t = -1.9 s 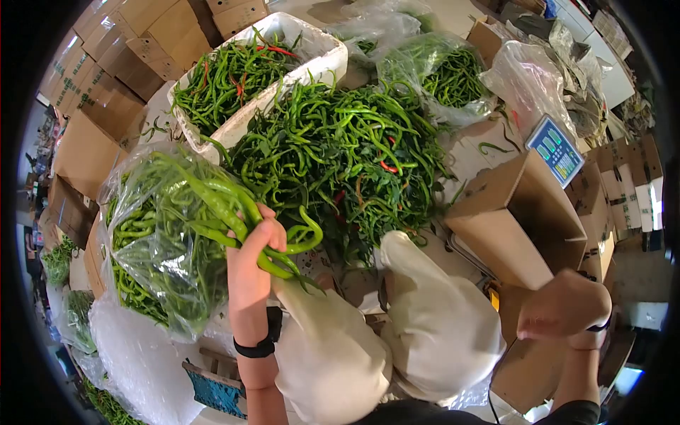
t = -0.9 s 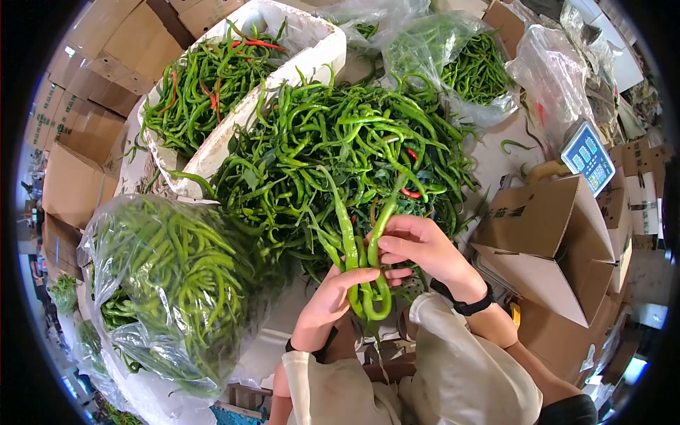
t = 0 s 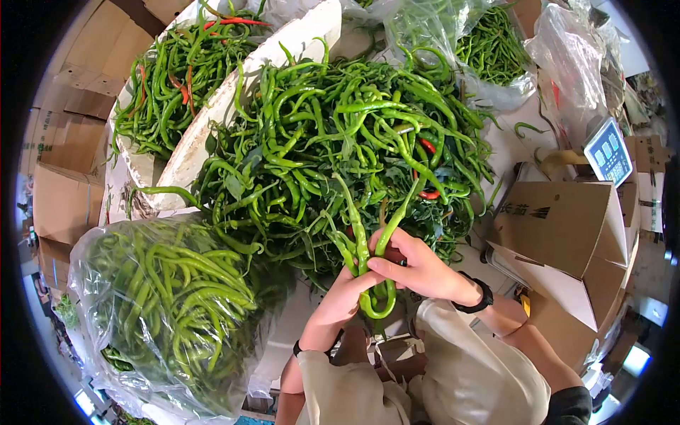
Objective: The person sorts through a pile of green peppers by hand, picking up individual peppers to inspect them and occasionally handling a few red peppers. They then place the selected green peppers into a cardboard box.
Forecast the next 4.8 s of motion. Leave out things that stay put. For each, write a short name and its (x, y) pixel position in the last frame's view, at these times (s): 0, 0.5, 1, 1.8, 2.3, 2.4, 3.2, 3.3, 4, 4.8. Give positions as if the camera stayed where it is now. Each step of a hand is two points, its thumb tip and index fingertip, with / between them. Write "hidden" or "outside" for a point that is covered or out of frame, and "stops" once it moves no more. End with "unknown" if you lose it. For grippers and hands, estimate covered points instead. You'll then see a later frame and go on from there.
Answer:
bunch of green peppers: (364, 260) (373, 272) (374, 287) (345, 292) (338, 295) (341, 297) (340, 294) (341, 291) (335, 297) (354, 293)
curled green pepper: (382, 246) (392, 259) (396, 273) (405, 278) (406, 285) (405, 285) (407, 275) (404, 273) (424, 273) (388, 287)
left hand: (384, 267)/(389, 244) (393, 285)/(399, 257) (394, 305)/(397, 276) (374, 302)/(385, 274) (365, 303)/(378, 279) (368, 308)/(381, 281) (373, 305)/(376, 269) (371, 303)/(374, 268) (361, 319)/(383, 259) (376, 298)/(377, 260)
right hand: (375, 263)/(375, 249) (384, 280)/(381, 261) (391, 298)/(380, 282) (415, 276)/(388, 262) (422, 281)/(403, 267) (419, 281)/(401, 266) (416, 291)/(398, 252) (413, 287)/(395, 250) (429, 267)/(410, 248) (389, 293)/(379, 271)

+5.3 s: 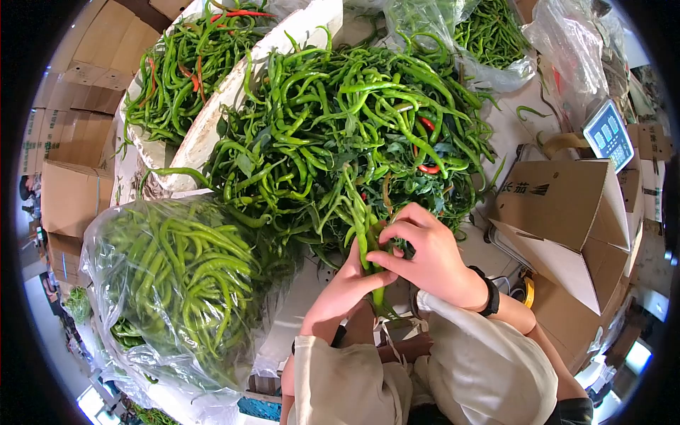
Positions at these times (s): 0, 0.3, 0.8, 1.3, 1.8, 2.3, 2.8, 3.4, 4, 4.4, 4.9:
bunch of green peppers: (368, 253) (368, 254) (344, 242) (330, 247) (334, 250) (334, 249) (332, 249) (329, 251) (321, 250) stops
long wavy green pepper: (421, 145) (421, 145) (423, 143) (474, 134) (481, 143) (435, 173) (433, 188) (414, 217) hidden hidden hidden
long thick green pepper: hidden hidden hidden (441, 78) (441, 78) (441, 78) (441, 78) (441, 78) (432, 75) (435, 73) (487, 106)
left hand: (393, 273)/(385, 229) (384, 277)/(379, 232) (365, 257)/(364, 235) (348, 258)/(347, 231) (352, 257)/(350, 234) (356, 255)/(356, 238) unknown
right hand: (382, 252)/(390, 240) (381, 259)/(385, 250) (427, 160)/(432, 145) (476, 161)/(473, 153) (483, 169)/(465, 160) (461, 189)/(435, 189) (439, 202)/(409, 206) (421, 238)/(434, 240) (444, 84)/(447, 81) (439, 87)/(448, 81) (487, 138)/(469, 119)

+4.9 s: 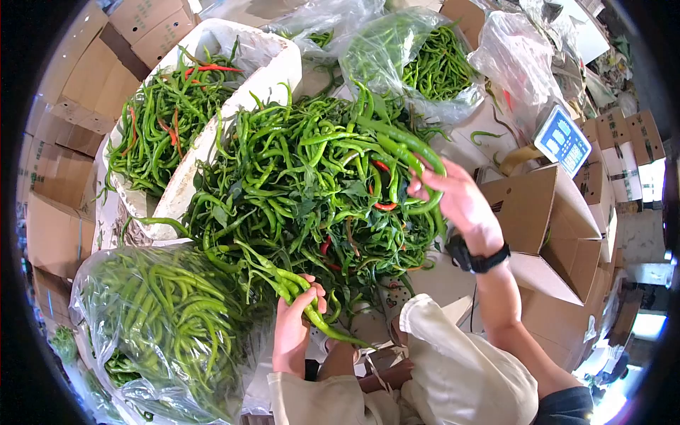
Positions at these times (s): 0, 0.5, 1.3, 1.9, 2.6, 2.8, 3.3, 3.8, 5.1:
bunch of green peppers: (293, 287) (300, 283) (299, 285) (294, 288) (296, 287) (296, 286) (300, 289) (310, 280) hidden
long thick green pepper: (419, 147) (368, 222) (355, 220) (136, 105) hidden hidden hidden hidden hidden
hooked green pepper: hidden hidden hidden hidden (377, 203) (376, 201) (360, 227) (316, 266) hidden
left hand: (313, 291)/(311, 279) (320, 285)/(319, 275) (319, 285)/(319, 274) (311, 288)/(309, 275) (314, 287)/(312, 275) (313, 286)/(312, 275) (316, 284)/(319, 271) (326, 286)/(323, 261) (310, 295)/(316, 286)
right hand: (424, 173)/(409, 159) (372, 235)/(375, 224) (387, 236)/(374, 260) (344, 158)/(339, 150) (382, 225)/(359, 219) (382, 220)/(361, 219) (366, 246)/(349, 246) (328, 311)/(324, 264) (402, 160)/(409, 162)

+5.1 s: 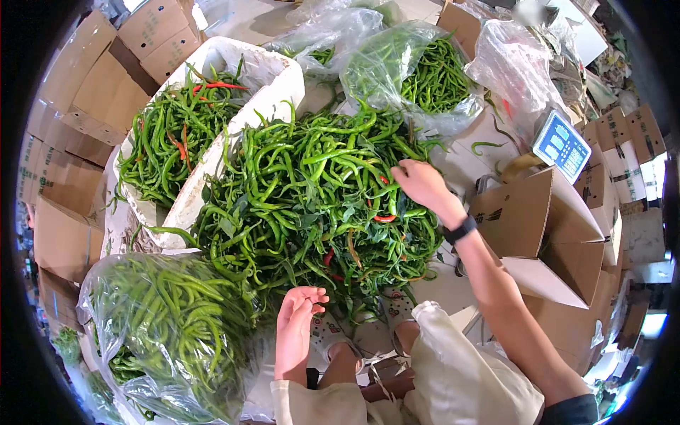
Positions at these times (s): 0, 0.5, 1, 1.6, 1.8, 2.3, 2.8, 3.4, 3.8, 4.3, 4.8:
bent green pepper: hidden (400, 196) (402, 189) (341, 282) (336, 286) (333, 311) (315, 295) (317, 306) (316, 302) (334, 280) (313, 279)
long slender green pepper: hidden hidden hidden hidden hidden hidden (396, 179) (427, 209) (419, 233) (317, 291) (292, 295)
left hand: (309, 301)/(315, 292) (307, 302)/(314, 293) (312, 300)/(319, 290) (317, 286)/(324, 269) (311, 288)/(313, 268) (325, 292)/(329, 277) (310, 286)/(314, 281) (312, 287)/(318, 287) (319, 287)/(321, 281) (354, 296)/(342, 273) (330, 290)/(324, 283)
right hand: (399, 173)/(407, 174) (393, 194)/(410, 193) (404, 199)/(388, 197) (359, 275)/(342, 269) (365, 297)/(342, 295) (350, 308)/(342, 305) (394, 181)/(402, 180) (450, 224)/(455, 223) (449, 248)/(445, 258) (381, 305)/(374, 314) (414, 189)/(423, 197)

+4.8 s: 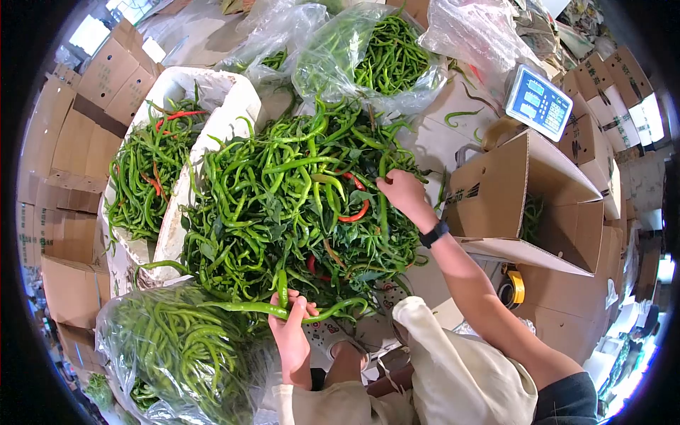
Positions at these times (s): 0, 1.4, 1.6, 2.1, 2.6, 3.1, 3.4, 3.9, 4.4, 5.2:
bent green pepper: (283, 291) (222, 326) (232, 315) (246, 308) (254, 303) (282, 284) (272, 288) (271, 297) (251, 302) (264, 300)
long slender green pepper: (266, 309) (226, 349) (232, 343) (242, 333) (244, 326) (268, 294) (260, 300) (254, 315) (239, 319) (252, 319)
U-shaped green pepper: (368, 140) (362, 141) (371, 140) (415, 184) (404, 216) (339, 305) (363, 271) (320, 275) (330, 290) (306, 258)
left hand: (300, 299)/(294, 293) (236, 332)/(233, 321) (249, 325)/(244, 316) (260, 318)/(257, 310) (269, 312)/(268, 307) (289, 286)/(294, 279) (281, 289)/(282, 286) (275, 310)/(279, 301) (257, 308)/(261, 309) (268, 308)/(275, 294)
right hand: (380, 178)/(392, 185) (373, 149)/(374, 132) (378, 150)/(380, 140) (426, 172)/(404, 176) (424, 221)/(401, 222) (370, 309)/(355, 298) (384, 280)/(378, 271) (334, 263)/(318, 269) (323, 303)/(337, 298) (318, 243)/(294, 231)

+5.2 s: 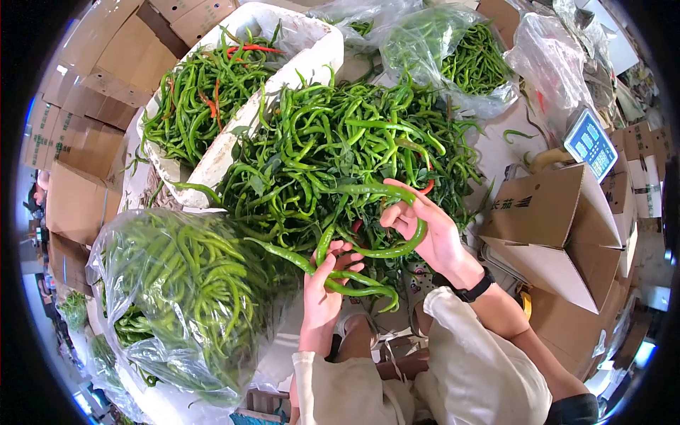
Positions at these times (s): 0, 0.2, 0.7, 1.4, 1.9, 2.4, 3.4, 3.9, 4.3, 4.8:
bent green pepper: (323, 246) (319, 245) (340, 248) (644, 207) hidden hidden hidden hidden hidden hidden
long slender green pepper: (303, 265) (301, 266) (318, 263) (648, 253) hidden hidden hidden hidden hidden hidden
U-shaped green pepper: (414, 205) (419, 208) (368, 260) (633, 228) hidden hidden hidden hidden hidden hidden
twisted green pepper: hidden hidden hidden hidden hidden hidden hidden (447, 117) (346, 247) (320, 252)
thin curved green pepper: hidden hidden hidden hidden hidden hidden hidden (432, 144) (363, 291) (428, 229)
left hand: (327, 256)/(336, 243) (326, 258)/(334, 243) (353, 265)/(358, 235) (306, 259)/(323, 252) (319, 254)/(330, 253) (317, 256)/(326, 255) (314, 260)/(322, 258) (328, 258)/(339, 255) (336, 250)/(371, 232) (308, 250)/(328, 254)
right hand: (421, 196)/(388, 181) (431, 205)/(393, 188) (380, 283)/(363, 243) (614, 230)/(622, 213) (551, 193)/(546, 178) (407, 137)/(410, 127) (377, 143)/(383, 130) (448, 156)/(436, 140) (394, 297)/(376, 293) (457, 252)/(447, 256)

